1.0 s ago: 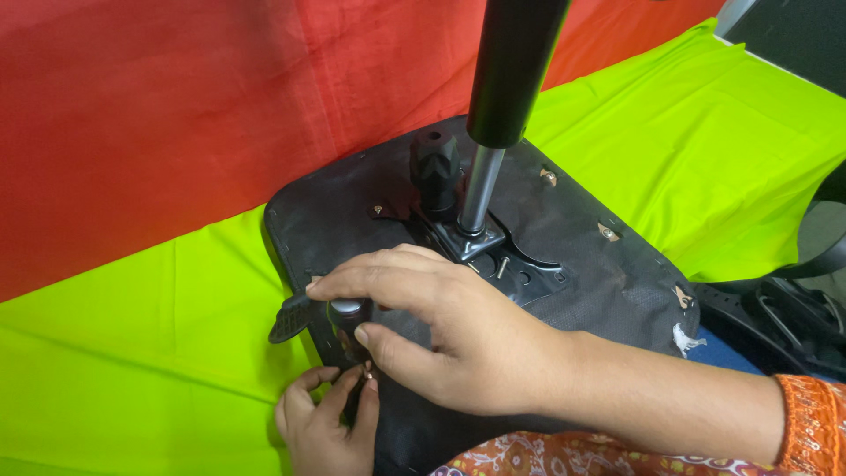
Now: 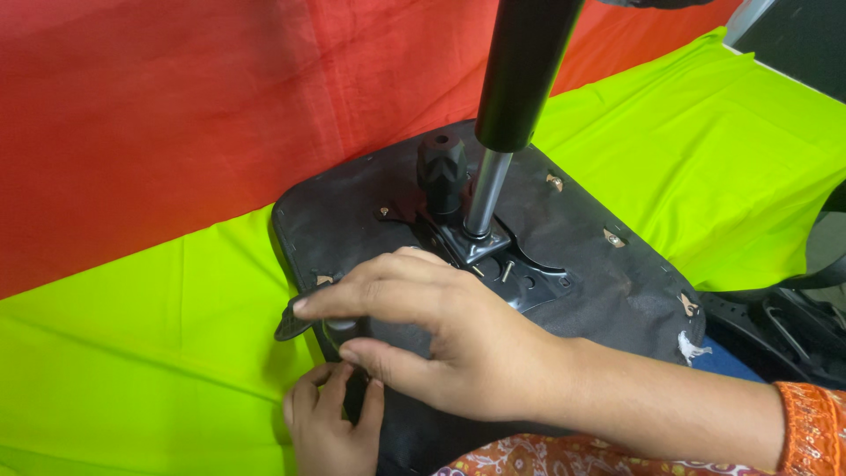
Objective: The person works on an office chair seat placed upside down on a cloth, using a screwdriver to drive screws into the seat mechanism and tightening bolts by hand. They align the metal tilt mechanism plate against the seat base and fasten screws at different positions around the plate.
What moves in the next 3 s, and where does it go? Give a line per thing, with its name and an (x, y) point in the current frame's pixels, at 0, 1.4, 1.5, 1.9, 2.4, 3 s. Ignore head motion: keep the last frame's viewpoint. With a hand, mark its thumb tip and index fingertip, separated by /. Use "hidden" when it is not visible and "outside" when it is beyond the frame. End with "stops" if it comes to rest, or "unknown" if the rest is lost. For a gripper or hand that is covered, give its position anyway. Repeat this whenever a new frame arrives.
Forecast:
left hand: (377, 386)/(349, 365) (379, 381)/(360, 365) (381, 379)/(359, 371) (386, 366)/(359, 381) (373, 368)/(357, 371) (377, 368)/(358, 364)
right hand: (362, 364)/(319, 313) (341, 387)/(312, 337) (345, 382)/(313, 342) (339, 369)/(311, 320) (367, 334)/(318, 291) (369, 343)/(315, 304)

